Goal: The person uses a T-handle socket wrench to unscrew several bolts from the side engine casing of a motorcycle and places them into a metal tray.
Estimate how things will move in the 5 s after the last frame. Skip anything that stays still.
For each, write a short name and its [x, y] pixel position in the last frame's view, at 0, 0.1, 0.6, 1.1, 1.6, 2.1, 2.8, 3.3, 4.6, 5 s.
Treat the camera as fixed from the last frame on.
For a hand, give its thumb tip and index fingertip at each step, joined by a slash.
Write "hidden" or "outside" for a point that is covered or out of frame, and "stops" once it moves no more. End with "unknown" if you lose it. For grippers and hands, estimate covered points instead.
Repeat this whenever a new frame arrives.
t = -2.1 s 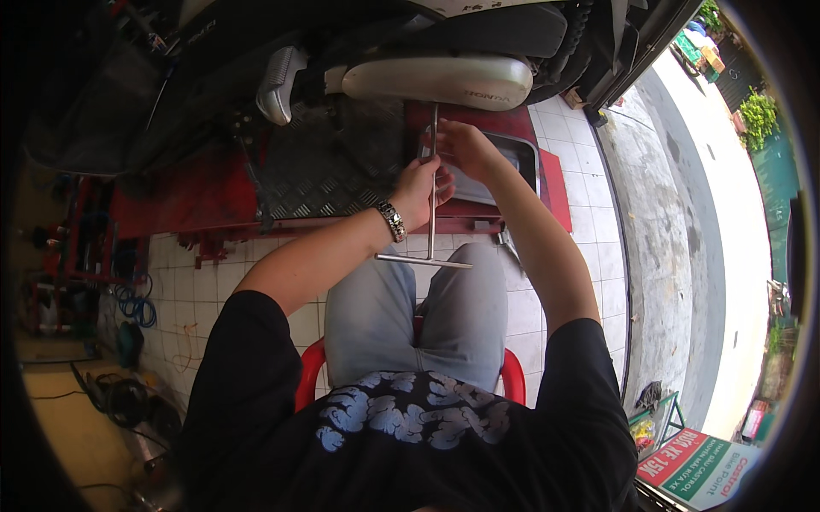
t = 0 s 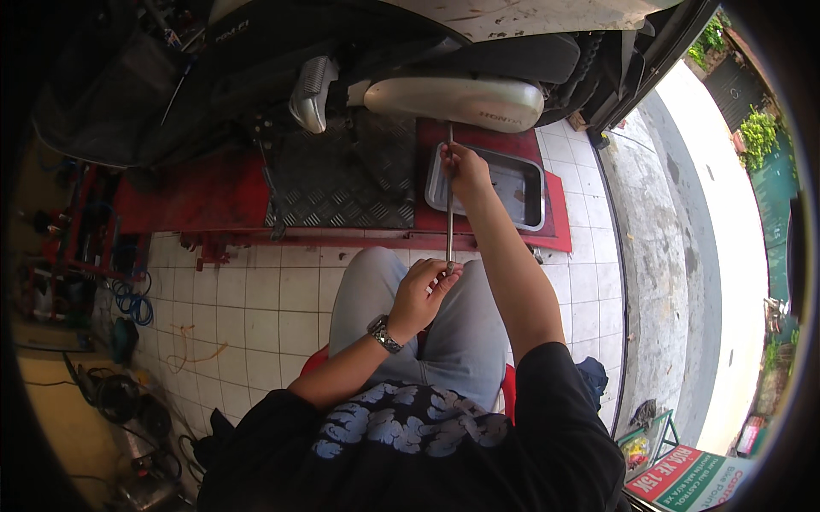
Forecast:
left hand: [456, 277]/[457, 270] [451, 271]/[452, 267] [453, 278]/[453, 269] [462, 268]/[460, 262] [426, 258]/[438, 256] [441, 251]/[451, 252] [437, 267]/[415, 257] [421, 255]/[436, 251] [434, 273]/[428, 272] [442, 281]/[434, 279]
right hand: [453, 143]/[451, 145] [455, 143]/[453, 143] [455, 143]/[453, 143] [456, 139]/[452, 140] [447, 139]/[445, 141] [451, 141]/[449, 143] [446, 153]/[442, 157] [459, 134]/[447, 138] [467, 121]/[460, 124] [466, 129]/[461, 126]

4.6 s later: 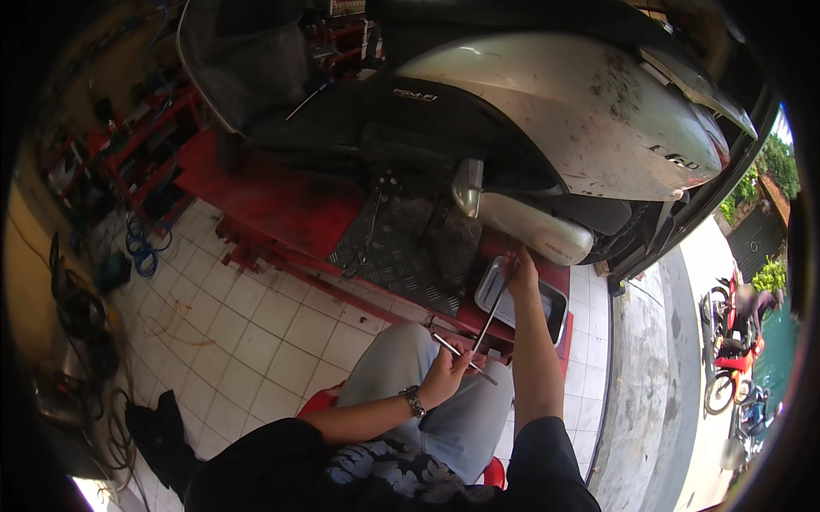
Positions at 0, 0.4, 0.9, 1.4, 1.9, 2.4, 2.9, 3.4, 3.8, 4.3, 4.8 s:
T-handle socket wrench: [489, 317] [492, 317] [486, 309] [481, 311] [483, 313] [482, 314] [468, 312] [463, 299] [469, 299] [476, 291] [473, 288]
left hand: [469, 355]/[464, 353] [474, 363]/[467, 360] [467, 356]/[461, 355] [455, 360]/[449, 361] [456, 364]/[450, 363] [457, 363]/[451, 363] [446, 362]/[441, 361] [445, 347]/[440, 346] [463, 343]/[455, 339] [448, 264]/[450, 272] [469, 264]/[470, 269]
right hand: [524, 245]/[518, 245] [522, 250]/[519, 247] [521, 250]/[519, 245] [518, 243]/[516, 239] [519, 246]/[515, 240] [519, 241]/[518, 239] [515, 290]/[517, 291] [498, 301]/[499, 300] [472, 288]/[468, 279] [477, 283]/[475, 271] [477, 278]/[474, 267]

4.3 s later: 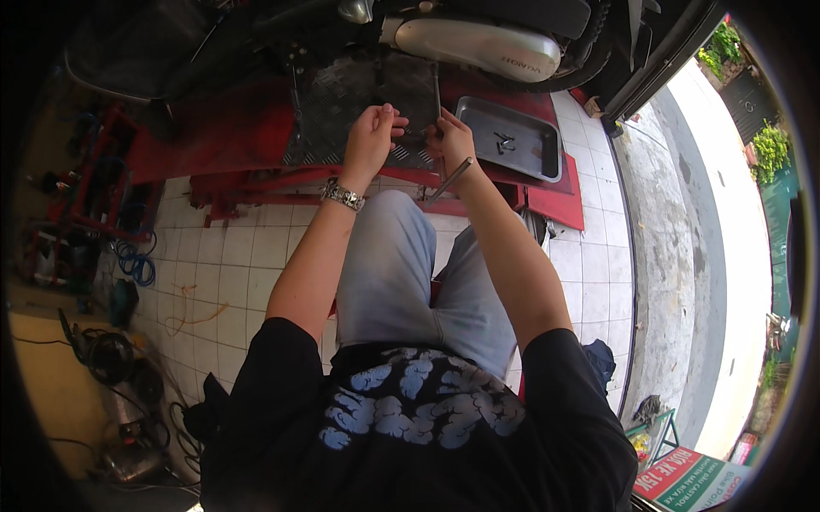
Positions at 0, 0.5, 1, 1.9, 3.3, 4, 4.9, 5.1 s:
T-handle socket wrench: [441, 131] [435, 126] [431, 125] [420, 115] [433, 119] stops
left hand: [390, 104]/[399, 116] [419, 100]/[424, 109] [431, 185]/[414, 182] [420, 157]/[399, 162] [433, 155]/[411, 181] [429, 183]/[407, 179] [438, 175]/[422, 177] [434, 174]/[419, 176]
right hand: [438, 120]/[432, 110] [435, 114]/[427, 103] [435, 111]/[431, 103] [501, 105]/[476, 142] [470, 105]/[471, 139] [489, 103]/[480, 146] [460, 105]/[471, 137] [457, 104]/[468, 138]

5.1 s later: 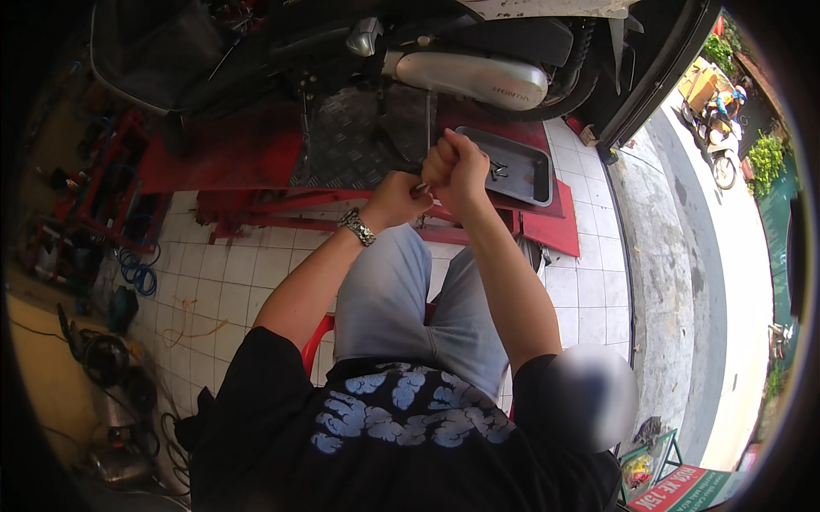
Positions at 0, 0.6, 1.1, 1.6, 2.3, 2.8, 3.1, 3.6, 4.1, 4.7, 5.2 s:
T-handle socket wrench: [429, 143] [388, 134] [440, 168] [422, 142] [425, 138] [424, 135] [420, 132] [423, 133] [425, 132] [454, 165] [423, 156]
left hand: [429, 196]/[416, 198] [442, 184]/[443, 179] [428, 212]/[418, 221] [416, 193]/[411, 197] [413, 183]/[410, 185] [413, 181]/[410, 183] [410, 177]/[406, 181] [410, 177]/[405, 181] [411, 172]/[407, 175] [442, 159]/[461, 173] [422, 140]/[425, 136]
right hand: [449, 131]/[459, 161] [395, 138]/[408, 170] [449, 158]/[454, 189] [448, 144]/[451, 178] [452, 138]/[455, 171] [459, 134]/[461, 169] [458, 132]/[460, 167] [457, 135]/[459, 167] [459, 129]/[462, 161] [425, 198]/[443, 223] [434, 198]/[425, 196]

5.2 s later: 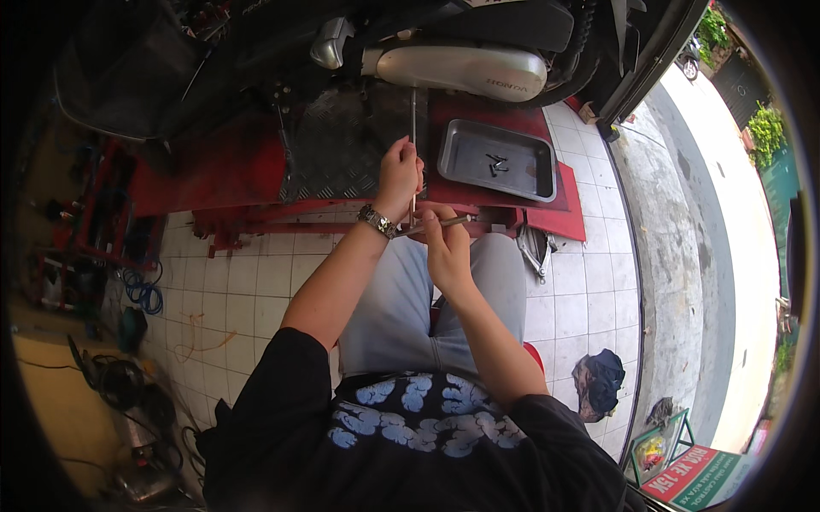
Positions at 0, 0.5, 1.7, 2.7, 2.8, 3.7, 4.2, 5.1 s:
T-handle socket wrench: [414, 164] [413, 161] [410, 151] [393, 140] [410, 149] [413, 171] [414, 163] [411, 155]
left hand: [411, 144]/[415, 139] [413, 137]/[415, 132] [410, 121]/[421, 131] [398, 183]/[424, 194] [392, 166]/[431, 182] [418, 142]/[421, 157] [420, 137]/[422, 152] [415, 133]/[415, 150]
right hand: [429, 213]/[419, 210] [431, 202]/[418, 200] [469, 146]/[453, 189] [380, 150]/[397, 184] [408, 159]/[421, 199] [421, 206]/[417, 188] [419, 203]/[417, 183] [399, 195]/[397, 187]

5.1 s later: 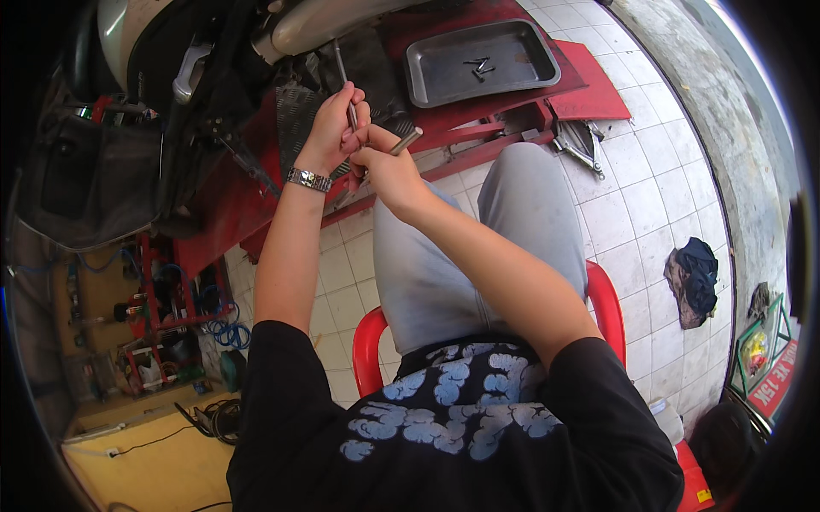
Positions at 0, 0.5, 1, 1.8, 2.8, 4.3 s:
T-handle socket wrench: [351, 110] [347, 93] [329, 96] [320, 86] [336, 107] [336, 112]
left hand: [350, 86]/[360, 101] [337, 123]/[367, 132] [351, 132]/[369, 158] [366, 150]/[388, 146] [381, 140]/[394, 140] [385, 187]/[346, 185]
right hand: [355, 158]/[348, 152] [375, 89]/[370, 102] [362, 83]/[363, 97] [286, 163]/[328, 172] [281, 208]/[326, 203] [454, 98]/[419, 127]

